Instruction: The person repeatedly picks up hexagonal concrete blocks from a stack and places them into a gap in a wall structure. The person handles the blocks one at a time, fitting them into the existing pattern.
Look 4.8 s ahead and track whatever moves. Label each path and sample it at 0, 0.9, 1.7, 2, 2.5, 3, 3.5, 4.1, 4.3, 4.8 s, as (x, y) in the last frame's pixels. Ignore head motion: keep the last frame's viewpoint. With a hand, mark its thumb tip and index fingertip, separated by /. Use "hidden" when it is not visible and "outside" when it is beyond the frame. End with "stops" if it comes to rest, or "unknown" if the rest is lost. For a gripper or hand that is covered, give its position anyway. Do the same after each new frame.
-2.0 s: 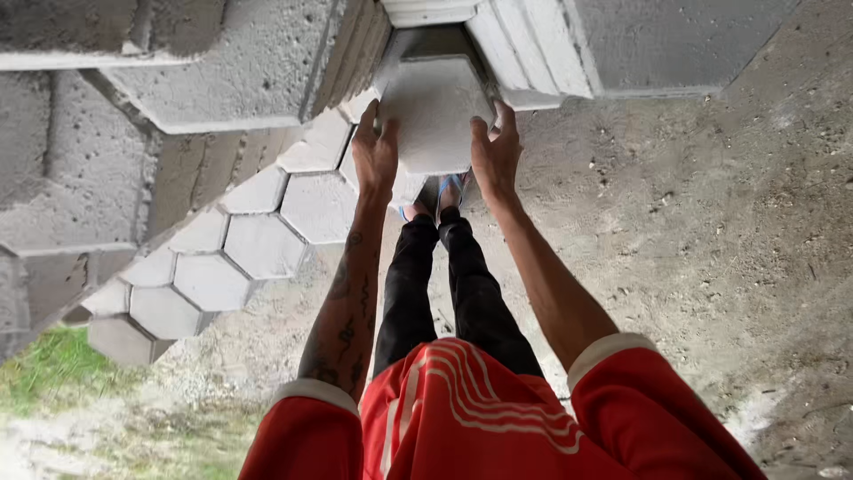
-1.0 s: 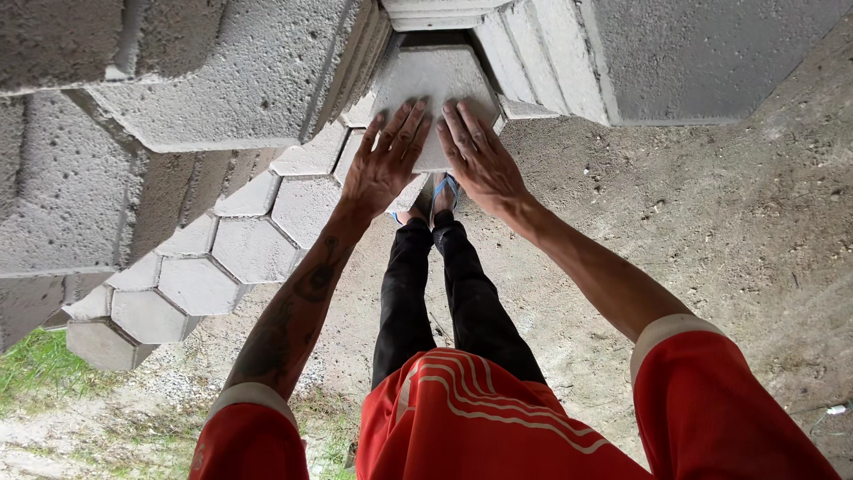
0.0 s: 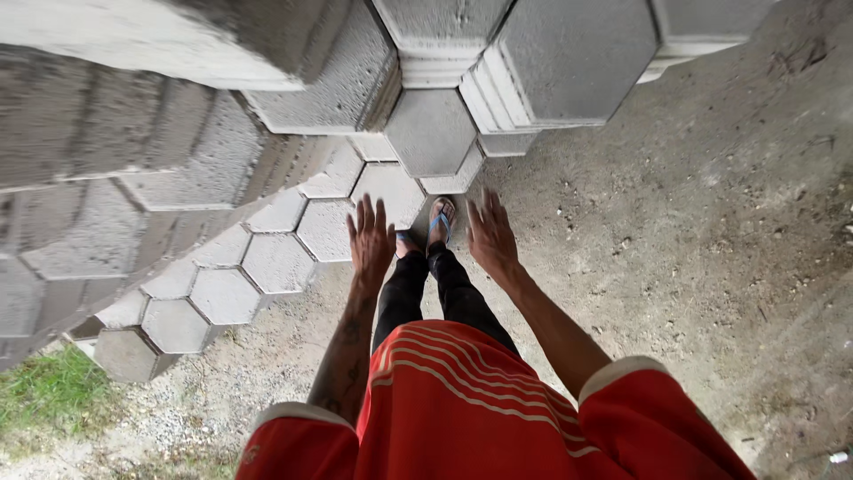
hexagonal concrete block: hidden hidden hidden hidden outside (447, 217) (438, 138) (433, 134) (432, 119) (436, 113)

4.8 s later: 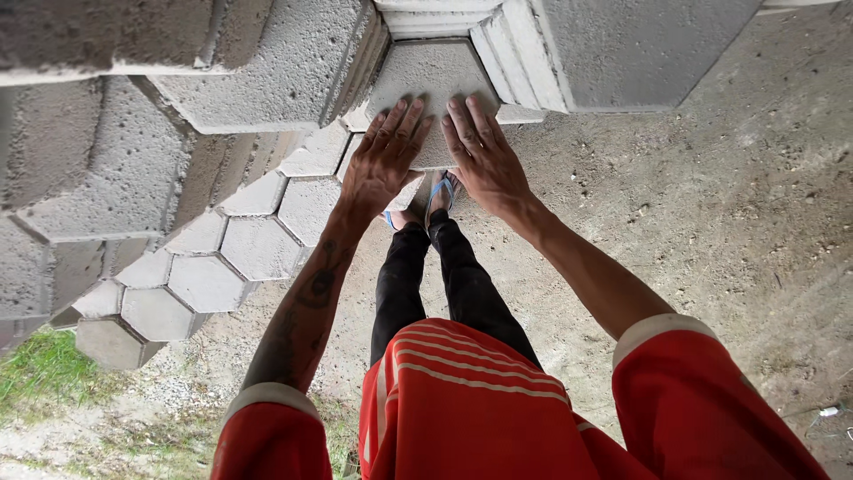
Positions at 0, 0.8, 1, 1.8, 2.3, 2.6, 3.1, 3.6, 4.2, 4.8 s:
hexagonal concrete block: hidden outside outside outside outside outside outside (423, 325) (442, 162) (437, 138)
left hand: (432, 166)/(434, 118) (326, 318)/(314, 296) (266, 339)/(258, 311) unknown
right hand: (455, 161)/(440, 121) (491, 311)/(501, 279) (469, 318)/(480, 287) unknown

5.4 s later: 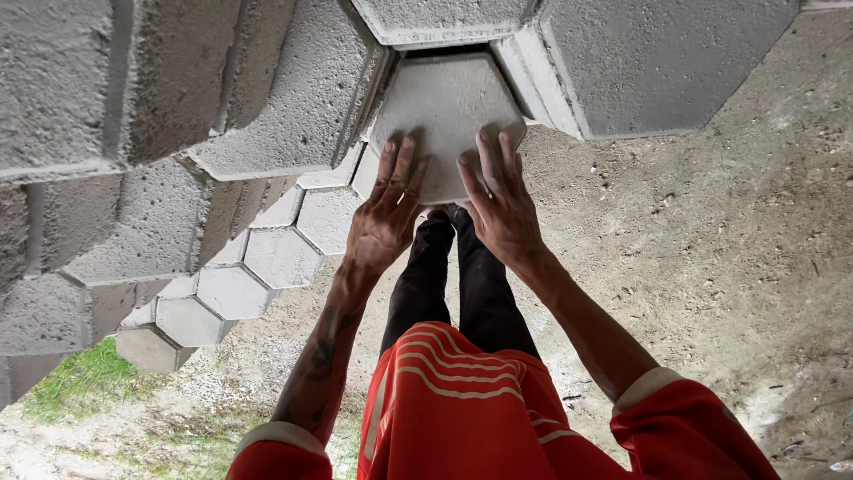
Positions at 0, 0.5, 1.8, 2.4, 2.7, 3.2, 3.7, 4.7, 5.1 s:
hexagonal concrete block: (446, 127) (436, 121) (371, 341) (371, 341) (371, 341) (371, 341) hidden hidden hidden
hexagonal concrete block: hidden hidden hidden hidden hidden hidden outside (460, 273) (467, 232)
left hand: (429, 198)/(429, 164) (428, 193)/(428, 158) (305, 301)/(306, 276) outside outside outside/(48, 344) (172, 462)/(116, 342) (429, 262)/(378, 206) (437, 272)/(444, 236)
right hand: (454, 197)/(456, 158) (450, 191)/(456, 148) (441, 343)/(453, 279) unknown

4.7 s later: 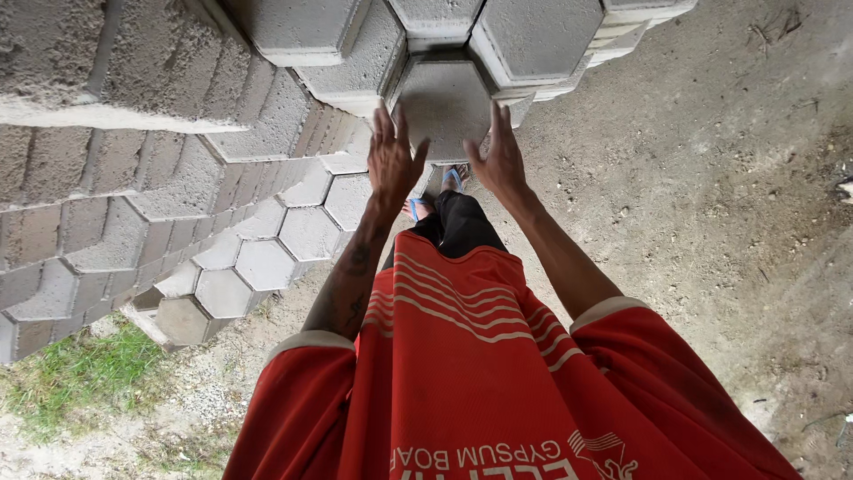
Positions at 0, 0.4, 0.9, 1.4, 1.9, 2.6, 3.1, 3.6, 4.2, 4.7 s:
hexagonal concrete block: (441, 111) (445, 112) (441, 94) (441, 100) (424, 102) (424, 102) (424, 102) hidden hidden hidden
hexagonal concrete block: (300, 21) (300, 21) (300, 21) (300, 21) (300, 21) outside (318, 30) (392, 98) (450, 117) (450, 119)
left hand: (427, 137)/(400, 104) (432, 168)/(435, 124) (434, 150)/(430, 106) (429, 157)/(428, 110) (381, 161)/(373, 151) (286, 77)/(278, 78) (307, 83)/(289, 93) (346, 121)/(333, 115) (414, 128)/(395, 117) (440, 179)/(435, 136)
right hand: (467, 141)/(493, 102) (457, 161)/(456, 129) (454, 142)/(452, 108) (456, 151)/(453, 114) (456, 135)/(453, 112) (335, 25)/(366, 37) outside (421, 86)/(453, 65) (483, 121)/(508, 102) (465, 174)/(469, 131)

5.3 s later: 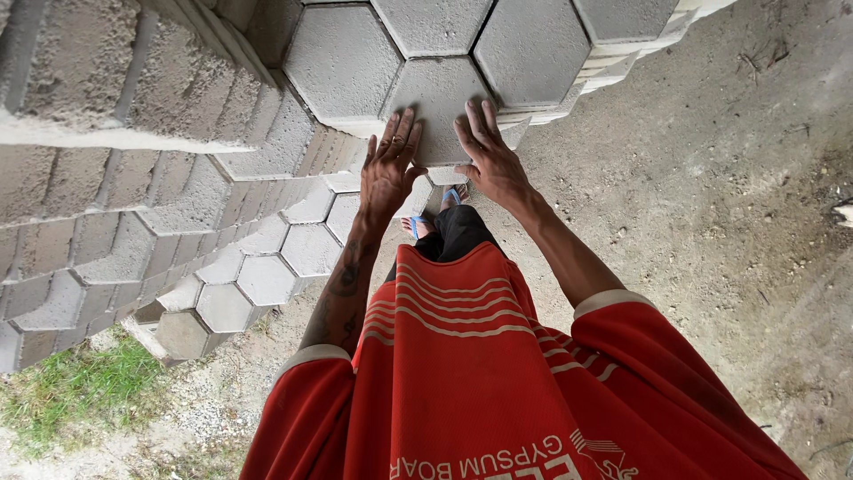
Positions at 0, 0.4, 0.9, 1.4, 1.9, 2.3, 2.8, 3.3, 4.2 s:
hexagonal concrete block: (437, 111) (437, 115) (417, 140) stops
left hand: (432, 172)/(420, 124) (435, 178)/(419, 130) (377, 217)/(372, 218) (186, 274)/(188, 246) outside outside outside outside outside
right hand: (453, 166)/(455, 120) (457, 170)/(456, 125) (452, 181)/(451, 136) (382, 184)/(390, 137) outside outside unknown

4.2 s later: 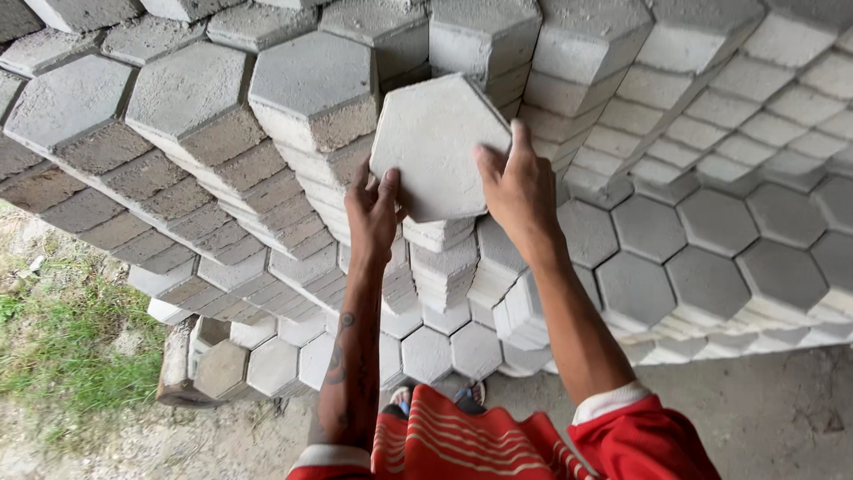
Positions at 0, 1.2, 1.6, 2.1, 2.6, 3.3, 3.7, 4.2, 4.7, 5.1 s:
hexagonal concrete block: (439, 148) (457, 358) (471, 329) (469, 329) (472, 323) (475, 318) (475, 318) (476, 321) (469, 324) (469, 324)
left hand: (394, 165)/(378, 145) (444, 348)/(437, 339) (454, 325)/(446, 313) (449, 345)/(459, 326) (454, 328)/(465, 320) (459, 326)/(467, 318) (459, 334)/(467, 317) (447, 331)/(466, 319) (402, 410)/(401, 398) (397, 322)/(401, 313)
right hand: (480, 147)/(511, 127) (469, 363)/(483, 371) (484, 331)/(496, 335) (466, 359)/(477, 335) (475, 349)/(473, 329) (483, 344)/(476, 325) (478, 345)/(477, 324) (481, 353)/(483, 327) (450, 412)/(459, 408) (436, 367)/(444, 363)

